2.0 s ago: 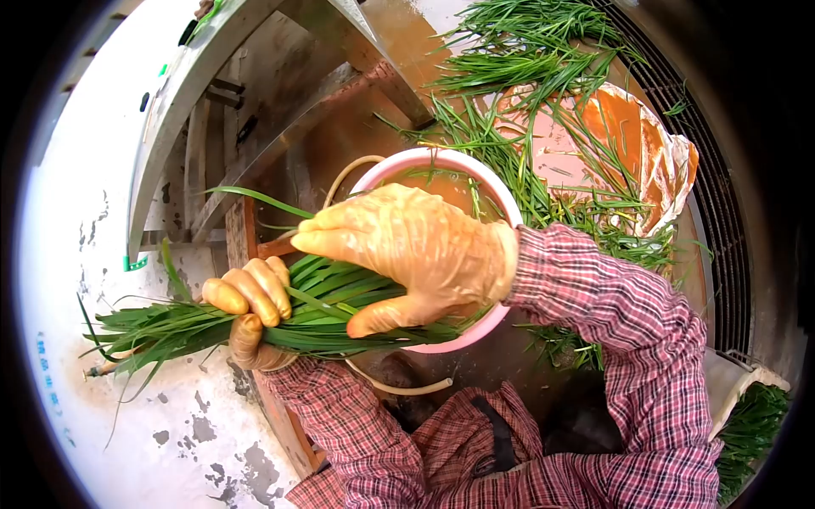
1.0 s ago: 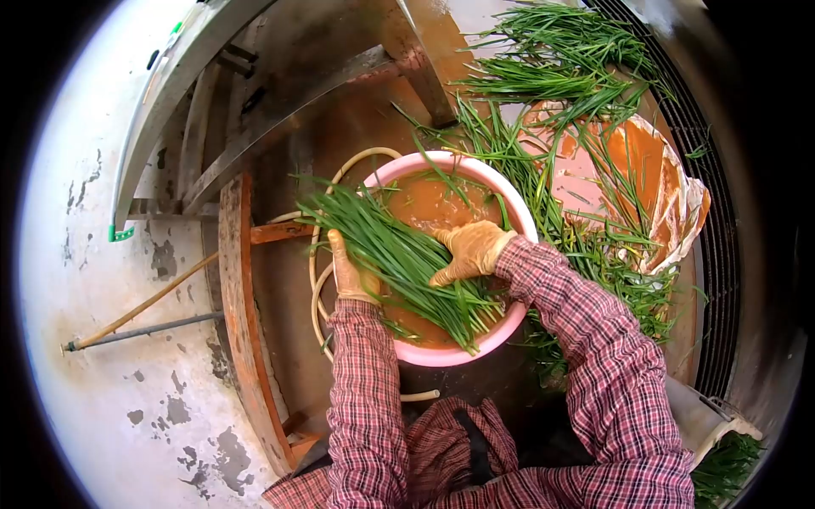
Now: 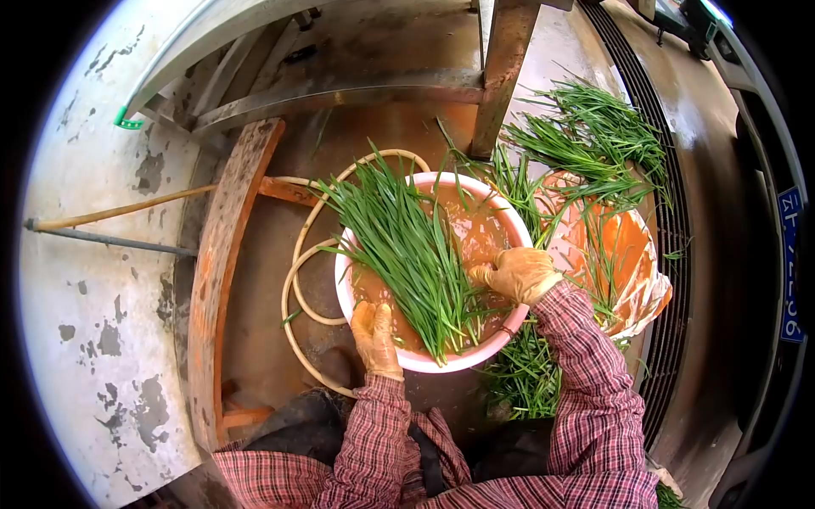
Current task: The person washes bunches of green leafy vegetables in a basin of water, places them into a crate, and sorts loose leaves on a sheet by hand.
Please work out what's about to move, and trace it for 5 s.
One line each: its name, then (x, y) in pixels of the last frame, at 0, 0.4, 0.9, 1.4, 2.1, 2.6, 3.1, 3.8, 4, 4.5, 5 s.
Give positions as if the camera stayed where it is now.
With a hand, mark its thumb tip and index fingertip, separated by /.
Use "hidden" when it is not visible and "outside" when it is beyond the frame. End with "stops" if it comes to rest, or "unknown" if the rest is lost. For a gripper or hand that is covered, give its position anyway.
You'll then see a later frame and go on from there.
tidy bunch of green chives: (407, 255) (409, 254) (398, 248) (405, 254) (410, 254) (409, 259) (407, 259) (328, 257) (325, 268) (348, 252) (376, 234)
left hand: (384, 305)/(363, 300) (435, 307)/(400, 294) (423, 284)/(429, 284) (436, 279)/(438, 282) (417, 245)/(395, 253) (415, 247)/(409, 258) (418, 238)/(402, 238) (346, 252)/(348, 230) (352, 273)/(350, 247) (378, 255)/(370, 235) (392, 235)/(392, 225)
right hand: (473, 271)/(505, 277) (446, 307)/(475, 289) (437, 294)/(443, 277) (443, 285)/(460, 286) (414, 268)/(443, 248) (417, 271)/(432, 258) (408, 282)/(424, 246) (468, 257)/(474, 243) (470, 256)/(484, 247) (406, 251)/(431, 229) (408, 248)/(409, 247)

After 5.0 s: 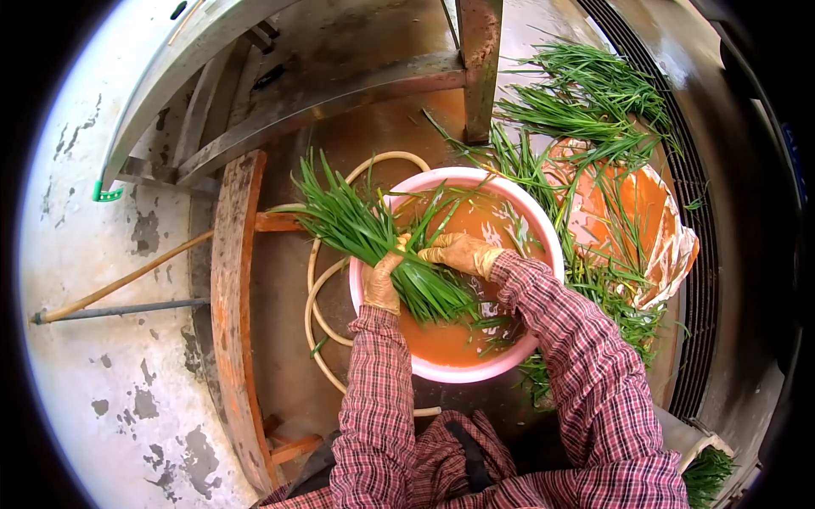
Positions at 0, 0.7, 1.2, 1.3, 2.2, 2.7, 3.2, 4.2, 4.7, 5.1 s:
tidy bunch of green chives: (385, 248) (343, 311) (305, 356) (294, 355) (272, 358) (285, 354) (310, 328) (296, 346) (364, 322) (378, 316)
handful of chive scraps: hidden hidden hidden hidden (440, 349) (452, 347) (557, 326) hidden hidden hidden
single chive stalk: hidden hidden hidden hidden hidden hidden hidden (478, 272) (477, 200) (426, 301)
left hand: (400, 247)/(398, 236) (370, 315)/(367, 297) (312, 363)/(305, 347) (286, 368)/(281, 353) (231, 372)/(228, 354) (233, 367)/(235, 336) (251, 339)/(256, 317) (251, 351)/(248, 328) (343, 312)/(335, 276) (366, 315)/(369, 266)
right hand: (421, 258)/(421, 254) (408, 270)/(401, 264) (480, 259)/(478, 251) (472, 230)/(473, 221) (399, 350)/(379, 327) (472, 370)/(464, 357) (596, 365)/(587, 345) (514, 277)/(509, 278) (520, 234)/(511, 234) (471, 308)/(471, 298)

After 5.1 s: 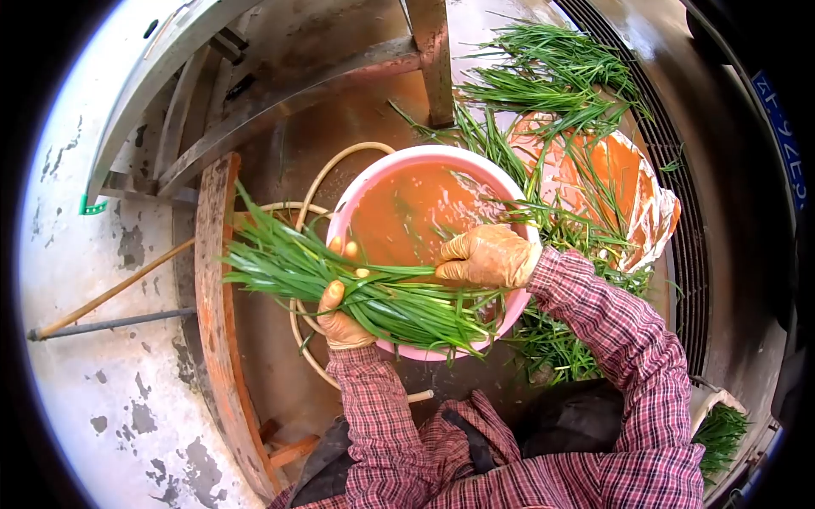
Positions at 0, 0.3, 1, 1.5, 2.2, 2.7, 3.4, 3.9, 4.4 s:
tidy bunch of green chives: (350, 290) (339, 289) (276, 316) (280, 314) (262, 322) (304, 299) (359, 239) (391, 214) hidden
handful of chive scraps: hidden hidden hidden (428, 303) (427, 268) (600, 202) hidden hidden hidden
left hand: (338, 287)/(339, 243) (326, 289)/(318, 266) (247, 317)/(237, 295) (252, 318)/(244, 304) (248, 330)/(232, 312) (234, 321)/(234, 306) (261, 268)/(272, 244) (361, 201)/(348, 181) (609, 185)/(577, 131)
right hand: (443, 275)/(444, 267) (460, 270)/(463, 254) (411, 251)/(433, 225) (383, 278)/(389, 261) (430, 264)/(433, 255) (616, 227)/(605, 223) (505, 326)/(477, 229) (601, 247)/(582, 263) (625, 344)/(653, 226)

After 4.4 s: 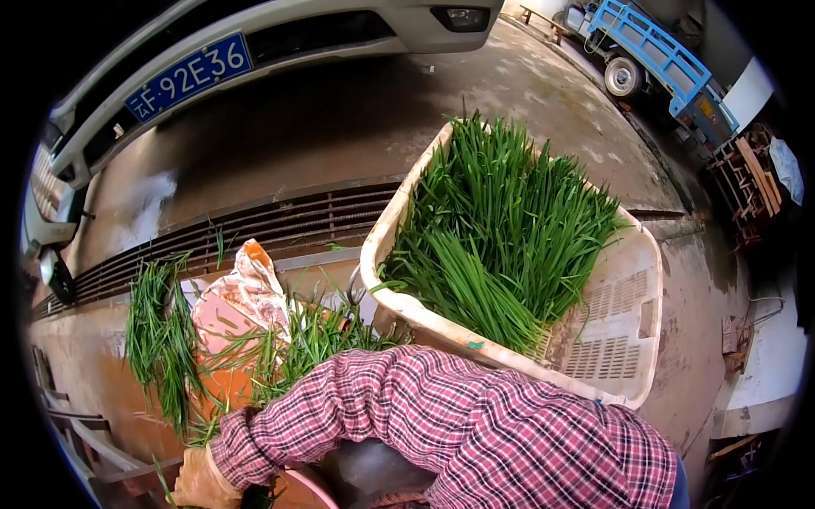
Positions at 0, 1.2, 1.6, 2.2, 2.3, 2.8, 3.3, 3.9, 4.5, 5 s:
tidy bunch of green chives: hidden (636, 242) (619, 255) (607, 256) (607, 256) (607, 256) (607, 256) hidden hidden hidden
bundle of light green chives: (481, 293) (481, 293) (481, 293) (481, 293) (481, 293) (460, 295) (542, 276) (583, 342) hidden hidden
left hand: (177, 500)/(165, 498) (208, 449)/(205, 422) (217, 452)/(217, 437) (237, 443)/(236, 435) (240, 442)/(237, 435) (247, 443)/(246, 433) (242, 448)/(243, 438) (236, 442)/(233, 429) (237, 438)/(228, 428) unknown
right hand: outside/(182, 485) (622, 250)/(634, 236) (602, 266)/(620, 265) (518, 306)/(529, 307) (486, 298)/(492, 257) (451, 311)/(465, 255) (524, 312)/(514, 297) (604, 342)/(588, 343) (315, 348)/(320, 333) (310, 383)/(311, 376)

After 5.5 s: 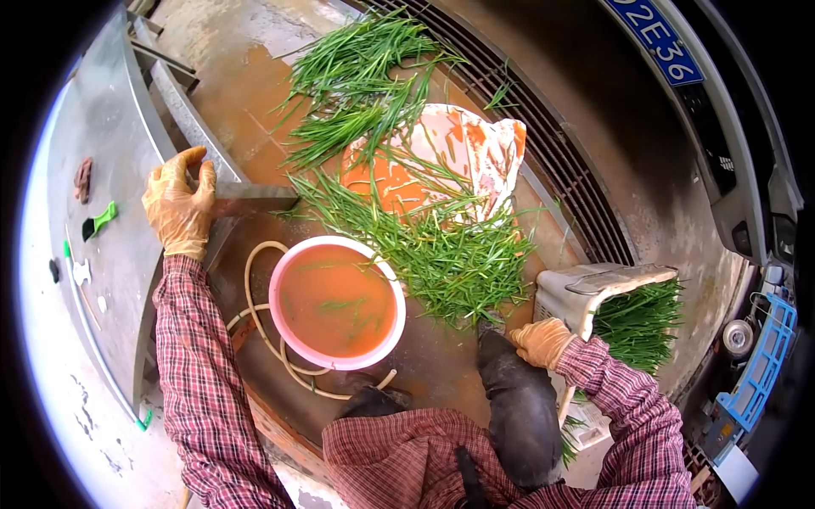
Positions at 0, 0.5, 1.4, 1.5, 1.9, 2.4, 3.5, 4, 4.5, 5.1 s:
small bunch of loose chives: (350, 127) (350, 127) (350, 127) (350, 127) (350, 127) (350, 127) (347, 128) (340, 139) (342, 151) (352, 143)
left hand: (207, 167)/(199, 152) (204, 167)/(199, 156) (208, 169)/(195, 147) (206, 165)/(193, 143) (202, 162)/(191, 150) (203, 165)/(192, 154) (360, 106)/(358, 134) (368, 119)/(342, 147) (363, 135)/(351, 147) (368, 130)/(369, 129)
right hand: (521, 350)/(522, 338) (549, 351)/(544, 335) (549, 153)/(528, 128) (538, 138)/(511, 122) (540, 98)/(538, 102) (531, 74)/(516, 73) (492, 104)/(484, 98) (435, 63)/(431, 64) (440, 94)/(430, 91) (438, 128)/(420, 122)

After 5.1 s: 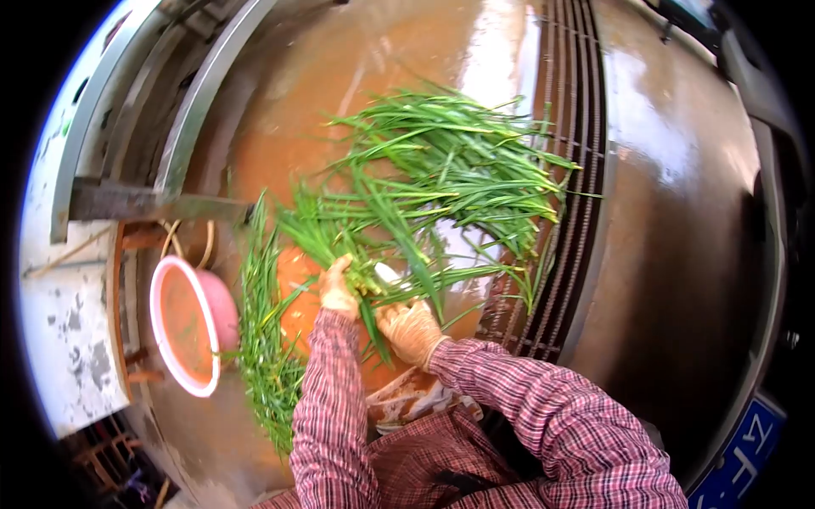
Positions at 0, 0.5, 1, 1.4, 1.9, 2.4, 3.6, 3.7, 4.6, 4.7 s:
small bunch of loose chives: (329, 242) (344, 258) (348, 260) (347, 260) (347, 257) (352, 255) (364, 258) (362, 256) (356, 253) (356, 259)
large bunch of loose chives: (458, 153) (451, 141) (440, 135) (449, 135) (442, 143) (447, 146) (461, 145) (458, 144) (401, 241) (400, 239)
left hand: (343, 255)/(347, 254) (358, 288)/(344, 273) (378, 290)/(348, 288) (377, 291)/(341, 290) (376, 289)/(342, 289) (376, 287)/(349, 280) (377, 291)/(345, 280) (376, 293)/(343, 282) (390, 273)/(351, 272) (392, 276)/(354, 271)
right hand: (390, 340)/(387, 312) (496, 144)/(501, 125) (495, 134)/(500, 131) (450, 196)/(454, 188) (445, 219)/(452, 210) (415, 265)/(434, 246) (509, 146)/(522, 121) (496, 151)/(515, 134) (409, 247)/(418, 227) (439, 210)/(447, 194)

